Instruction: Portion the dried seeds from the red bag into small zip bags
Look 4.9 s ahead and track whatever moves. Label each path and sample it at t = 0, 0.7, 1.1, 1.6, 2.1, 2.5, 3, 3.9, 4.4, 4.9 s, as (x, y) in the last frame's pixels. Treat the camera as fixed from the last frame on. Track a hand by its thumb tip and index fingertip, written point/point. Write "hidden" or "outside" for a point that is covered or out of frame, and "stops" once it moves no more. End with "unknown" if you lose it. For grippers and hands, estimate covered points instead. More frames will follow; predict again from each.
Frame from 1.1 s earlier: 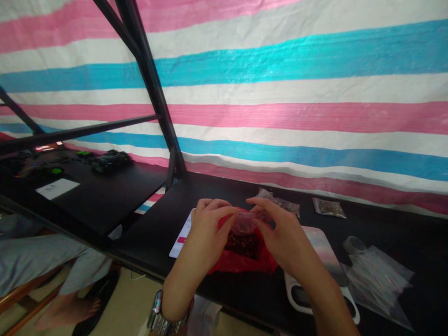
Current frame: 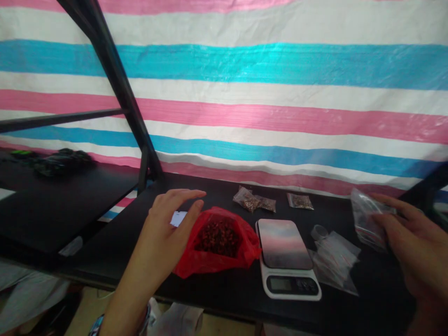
small clear zip bag: (300, 201) (300, 201) (298, 200) (295, 202) (265, 196) (245, 205) (232, 207) (226, 219) (222, 221) (219, 222)
left hand: (200, 202)/(204, 196) (208, 206)/(214, 203) (207, 202)/(214, 202) (200, 205)/(208, 205) (231, 210)/(239, 208) (244, 211)/(242, 223) (222, 219)/(216, 225) (210, 218)/(220, 218) (209, 218)/(217, 220) (206, 221)/(215, 218)
right hand: (360, 208)/(356, 196) (296, 206)/(292, 205) (286, 207)/(285, 210) (282, 205)/(280, 210) (282, 194)/(277, 190) (239, 217)/(240, 195) (243, 202)/(242, 191) (225, 222)/(220, 205) (234, 212)/(226, 203) (229, 211)/(220, 202)

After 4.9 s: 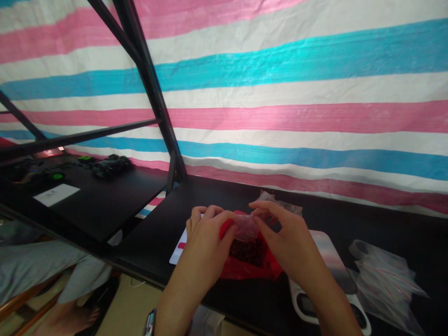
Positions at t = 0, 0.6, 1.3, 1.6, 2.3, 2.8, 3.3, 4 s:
small clear zip bag: (245, 227) (272, 204) (382, 264) hidden hidden hidden hidden hidden
small clear zip bag: (292, 209) (292, 209) (292, 209) (292, 209) (301, 202) (276, 222) (266, 220) (258, 216)
left hand: (231, 224)/(239, 222) (232, 215)/(238, 213) (236, 211)/(235, 211) (238, 212)/(239, 214) (240, 211)/(245, 215) (273, 218)/(263, 236) (278, 214)/(262, 233) (262, 218)/(253, 234)
right hand: (256, 216)/(246, 206) (289, 201)/(288, 188) (391, 248)/(384, 245) (365, 224)/(355, 221) (325, 203)/(306, 205) (321, 226)/(303, 224) (263, 228)/(259, 224) (266, 218)/(269, 226)

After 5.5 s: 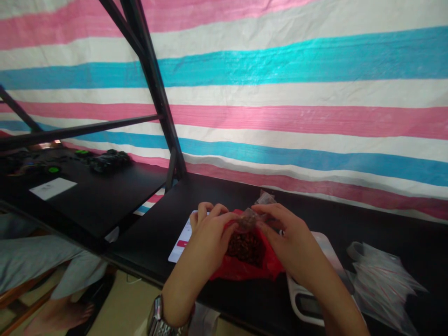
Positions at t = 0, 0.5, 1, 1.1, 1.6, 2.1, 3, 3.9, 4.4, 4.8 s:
small clear zip bag: (247, 220) (247, 225) (243, 220) (244, 221) (243, 222) (247, 224) (277, 197) (377, 269) hidden hidden
left hand: (230, 221)/(242, 218) (232, 216)/(240, 218) (233, 215)/(242, 219) (236, 216)/(244, 219) (239, 215)/(246, 219) (240, 221)/(249, 223) (228, 204)/(223, 199) (237, 209)/(234, 213) (230, 213)/(230, 218) (235, 212)/(241, 218)
right hand: (257, 222)/(248, 210) (259, 211)/(254, 208) (254, 218)/(248, 211) (253, 219)/(248, 216) (250, 225)/(244, 223) (255, 226)/(240, 217) (295, 204)/(294, 194) (400, 257)/(380, 254) (271, 214)/(268, 211) (278, 215)/(275, 213)

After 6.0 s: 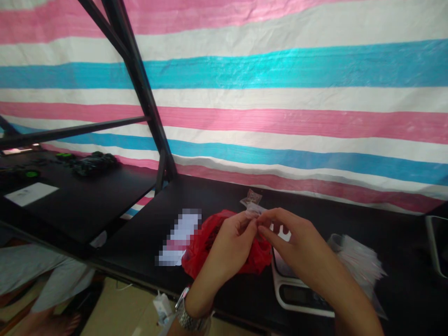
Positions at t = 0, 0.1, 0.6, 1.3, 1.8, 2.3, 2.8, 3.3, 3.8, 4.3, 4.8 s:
red plastic bag of dried seeds: (225, 245) (225, 245) (225, 245) (225, 245) (225, 245) (225, 245) (225, 245) (225, 245) (225, 245) (225, 245) (236, 246)
small clear zip bag: (255, 214) (253, 216) (257, 217) (262, 220) (241, 219) (239, 221) (230, 223) (230, 220) (231, 227) (371, 201) hidden
left hand: (263, 219)/(271, 223) (261, 219)/(271, 223) (261, 219)/(269, 231) (255, 223)/(256, 236) (230, 214)/(230, 230) (224, 219)/(230, 214) (220, 219)/(230, 221) (220, 214)/(230, 217) (221, 214)/(231, 216) (213, 210)/(216, 208) (226, 225)/(233, 218)
right hand: (261, 228)/(254, 228) (260, 226)/(255, 223) (266, 221)/(260, 221) (268, 217)/(269, 224) (250, 209)/(250, 203) (241, 221)/(237, 210) (244, 222)/(235, 208) (244, 214)/(238, 202) (248, 212)/(243, 214) (380, 209)/(386, 206) unknown

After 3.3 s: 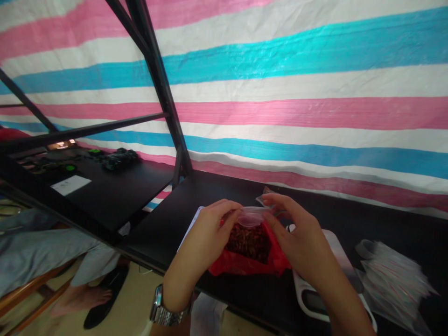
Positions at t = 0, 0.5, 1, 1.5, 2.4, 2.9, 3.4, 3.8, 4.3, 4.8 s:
red plastic bag of dried seeds: (249, 248) (249, 248) (249, 248) (259, 245) (248, 238) (254, 220) (253, 237) stops
small clear zip bag: (251, 217) (251, 225) (423, 204) hidden hidden hidden hidden hidden hidden hidden
small clear zip bag: (266, 194) (266, 194) (266, 194) (266, 194) (266, 194) (275, 189) (269, 204) (271, 210) (282, 216) (289, 220)
left hand: (240, 211)/(249, 214) (241, 211)/(251, 213) (233, 206)/(235, 205) (244, 222)/(251, 215) (233, 272)/(254, 249) (251, 233)/(263, 237) (268, 210)/(271, 220) (280, 206)/(276, 222) (287, 210)/(280, 227) (287, 218)/(280, 232)
right hand: (266, 211)/(259, 199) (270, 210)/(263, 212) (435, 214)/(445, 211) unknown

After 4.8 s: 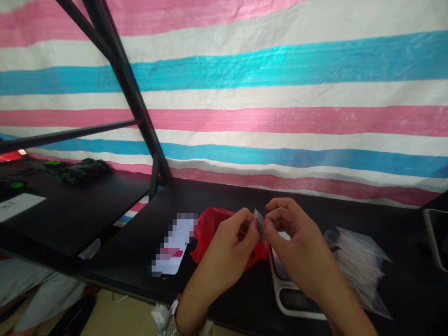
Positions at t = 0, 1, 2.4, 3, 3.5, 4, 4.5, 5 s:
small clear zip bag: (260, 224) (232, 228) (228, 226) (231, 220) (230, 220) (226, 226) stops
left hand: (259, 222)/(252, 236) (221, 224)/(228, 220) (216, 221)/(226, 224) (219, 225)/(225, 228) (219, 221)/(229, 221) (213, 222)/(221, 221) (215, 225)/(223, 225) (211, 227)/(223, 221)
right hand: (262, 219)/(267, 209) (238, 223)/(230, 213) (239, 222)/(232, 212) (238, 226)/(229, 216) (235, 224)/(232, 211) (231, 225)/(228, 226) (231, 221)/(227, 221) (229, 219)/(226, 225)

